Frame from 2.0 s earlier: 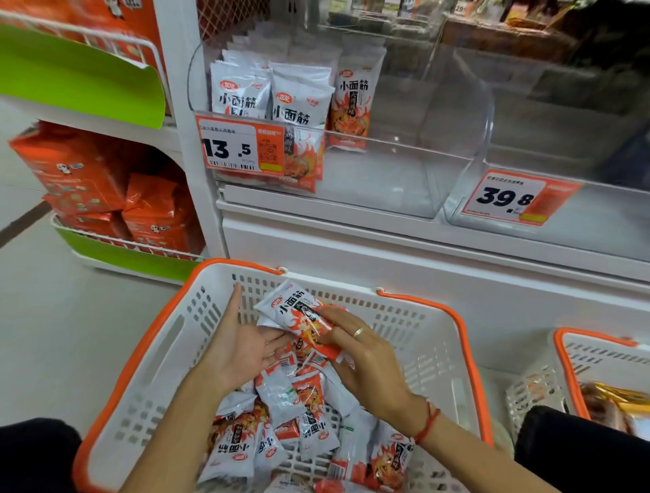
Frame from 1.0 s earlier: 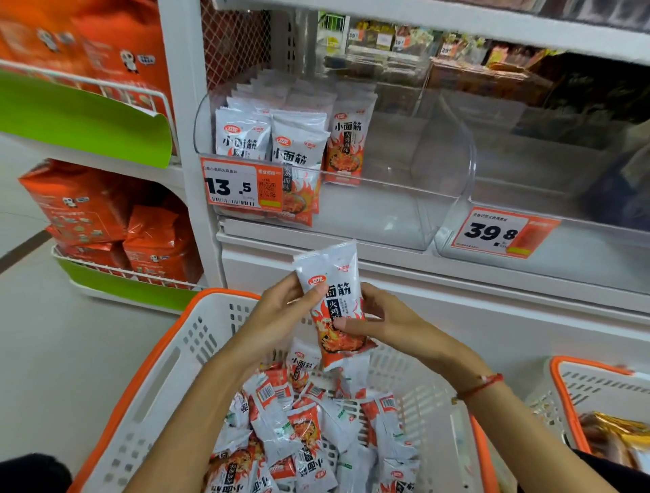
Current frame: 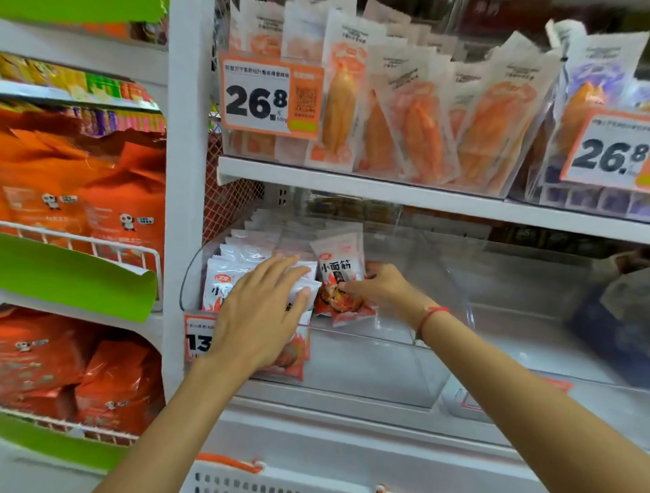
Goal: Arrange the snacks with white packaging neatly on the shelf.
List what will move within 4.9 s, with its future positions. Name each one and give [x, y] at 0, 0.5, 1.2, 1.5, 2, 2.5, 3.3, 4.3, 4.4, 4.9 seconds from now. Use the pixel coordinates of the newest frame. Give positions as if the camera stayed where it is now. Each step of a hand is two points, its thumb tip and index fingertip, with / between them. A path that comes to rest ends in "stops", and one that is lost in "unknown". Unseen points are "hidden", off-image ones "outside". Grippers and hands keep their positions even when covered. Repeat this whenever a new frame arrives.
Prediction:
white and orange snack packet: [341, 276] [335, 287] stops
left hand: [306, 288]/[307, 266] [306, 288]/[307, 266] [305, 286]/[308, 264] [306, 295]/[308, 266] outside outside outside outside outside [308, 482]/[308, 476]
right hand: [338, 290]/[344, 279] [334, 283]/[353, 253] [344, 276]/[352, 229] [372, 310]/[363, 284] outside outside outside outside outside outside

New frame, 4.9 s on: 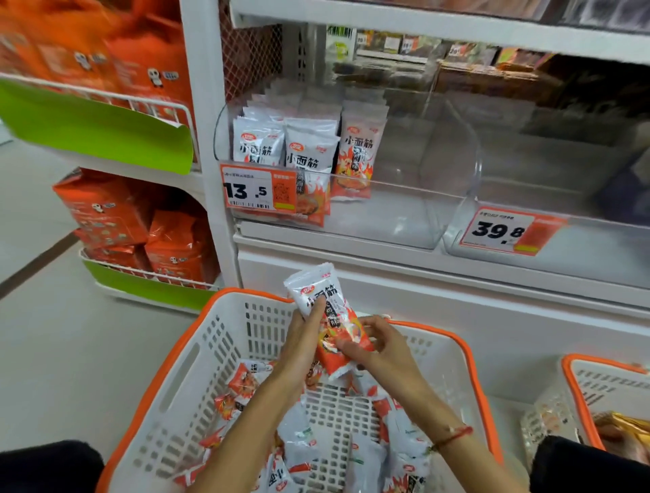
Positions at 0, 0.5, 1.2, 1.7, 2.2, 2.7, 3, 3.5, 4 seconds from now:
white and orange snack packet: [308, 305] [370, 250] [364, 129] hidden hidden hidden hidden hidden hidden
white and orange snack packet: [332, 320] [371, 284] [355, 160] [355, 167] stops
left hand: [328, 295]/[329, 298] [386, 266]/[371, 251] [316, 155]/[317, 120] [318, 152]/[316, 122] [323, 148]/[322, 112] [284, 366]/[289, 346] [271, 464]/[267, 420] [347, 395]/[344, 365] [342, 382]/[346, 373]
right hand: [336, 339]/[347, 328] [364, 291]/[367, 255] [355, 173]/[360, 144] [358, 151]/[360, 117] [365, 152]/[369, 100] [383, 362]/[374, 346] [387, 426]/[391, 403] [358, 369]/[349, 375] [349, 359]/[359, 371]

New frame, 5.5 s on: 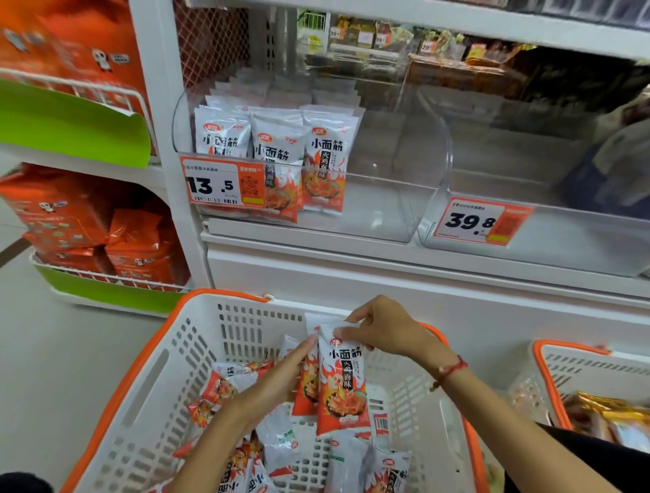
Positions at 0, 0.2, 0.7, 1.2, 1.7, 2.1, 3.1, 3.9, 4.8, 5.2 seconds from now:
white and orange snack packet: [309, 371] [310, 358] [314, 251] [319, 85] hidden hidden hidden hidden hidden hidden
white and orange snack packet: [343, 378] [327, 365] [327, 309] [352, 103] [323, 170] [333, 179] [328, 175] stops
white and orange snack packet: hidden hidden hidden hidden hidden hidden hidden [271, 420] [282, 381] [304, 354]
white and orange snack packet: outside outside outside outside outside outside outside outside outside [334, 404]
left hand: [326, 338]/[333, 354] [342, 365]/[332, 350] [339, 316]/[328, 293] [344, 155]/[344, 108] [285, 145]/[283, 105] [293, 146]/[291, 107] [258, 173]/[264, 143] [248, 425]/[259, 385] [288, 376]/[283, 391] [296, 361]/[296, 349]
right hand: [334, 329]/[344, 336] [323, 323]/[330, 326] [325, 286]/[324, 277] [341, 126]/[347, 84] [323, 172]/[328, 156] [334, 158]/[334, 130] [334, 185]/[334, 158] [276, 433]/[282, 407] [349, 492]/[372, 490] [339, 397]/[332, 388]

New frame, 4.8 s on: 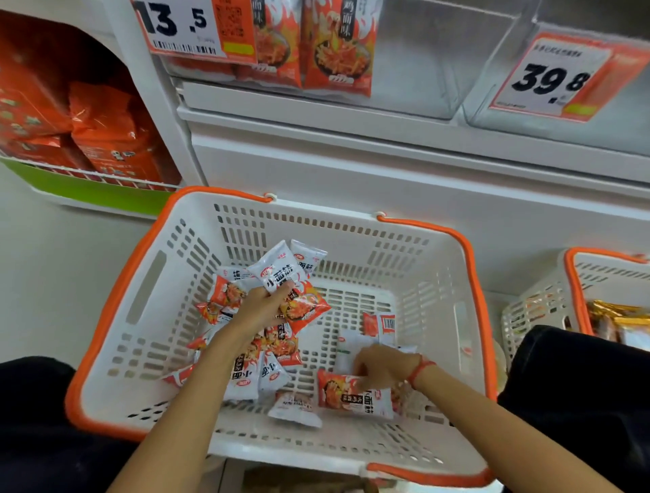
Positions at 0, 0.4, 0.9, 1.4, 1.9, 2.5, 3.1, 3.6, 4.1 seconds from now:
white and orange snack packet: [289, 285] [313, 259] [326, 210] [376, 5] outside outside outside hidden hidden
white and orange snack packet: [355, 393] [345, 310] [351, 227] [365, 103] outside outside outside outside outside
left hand: [295, 280]/[291, 294] [304, 265]/[304, 253] [344, 237]/[345, 218] [361, 127]/[366, 62] outside outside outside outside outside
right hand: [356, 381]/[378, 380] [351, 300]/[343, 292] [335, 191]/[347, 145] [374, 87]/outside outside outside outside outside outside

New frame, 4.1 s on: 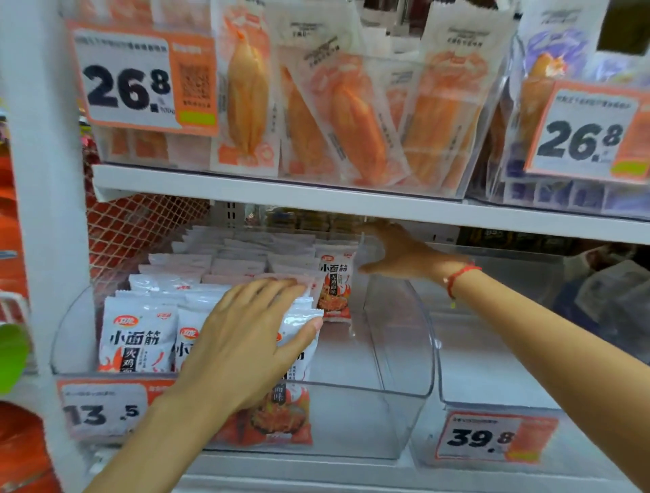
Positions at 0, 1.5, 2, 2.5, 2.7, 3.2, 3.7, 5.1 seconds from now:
white and orange snack packet: outside outside outside outside outside outside [444, 400] [334, 311]
left hand: [313, 320]/[300, 299] outside outside outside outside outside [355, 417]/[330, 277] [307, 334]/[285, 281]
right hand: [355, 271]/[352, 225] outside outside outside outside outside/[310, 430] [469, 389]/[478, 300] [346, 316]/[333, 264]

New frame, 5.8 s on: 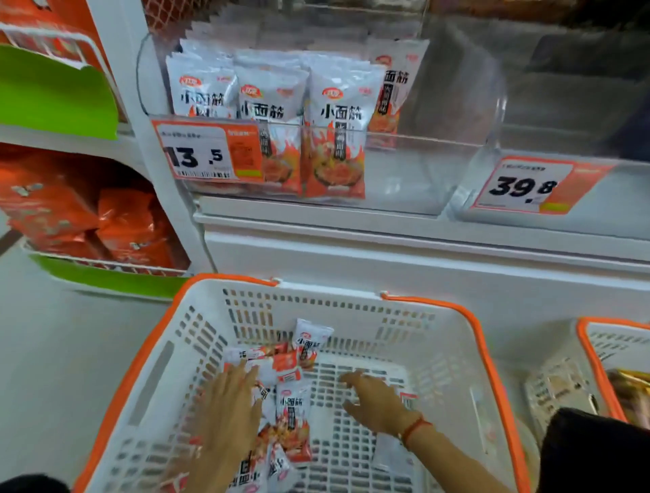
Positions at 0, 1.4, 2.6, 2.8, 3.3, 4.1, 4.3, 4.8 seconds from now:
white and orange snack packet: [294, 419] [255, 380] [303, 377] [333, 334] [390, 240] [448, 22] [392, 85] [391, 94]
white and orange snack packet: hidden outside [334, 354] [373, 346] [429, 204] hidden hidden hidden
left hand: [264, 399]/[257, 367] [268, 359]/[255, 346] [325, 313]/[348, 314] [338, 289]/[372, 304] [370, 257]/[372, 212] [356, 95]/[354, 28] [350, 96]/[346, 30] [354, 111]/[363, 37]
right hand: [343, 401]/[339, 374] outside [336, 282]/[331, 290] [356, 273]/[370, 271] [394, 230]/[383, 134] [443, 49]/outside [388, 95]/[390, 60] [391, 77]/[383, 26]

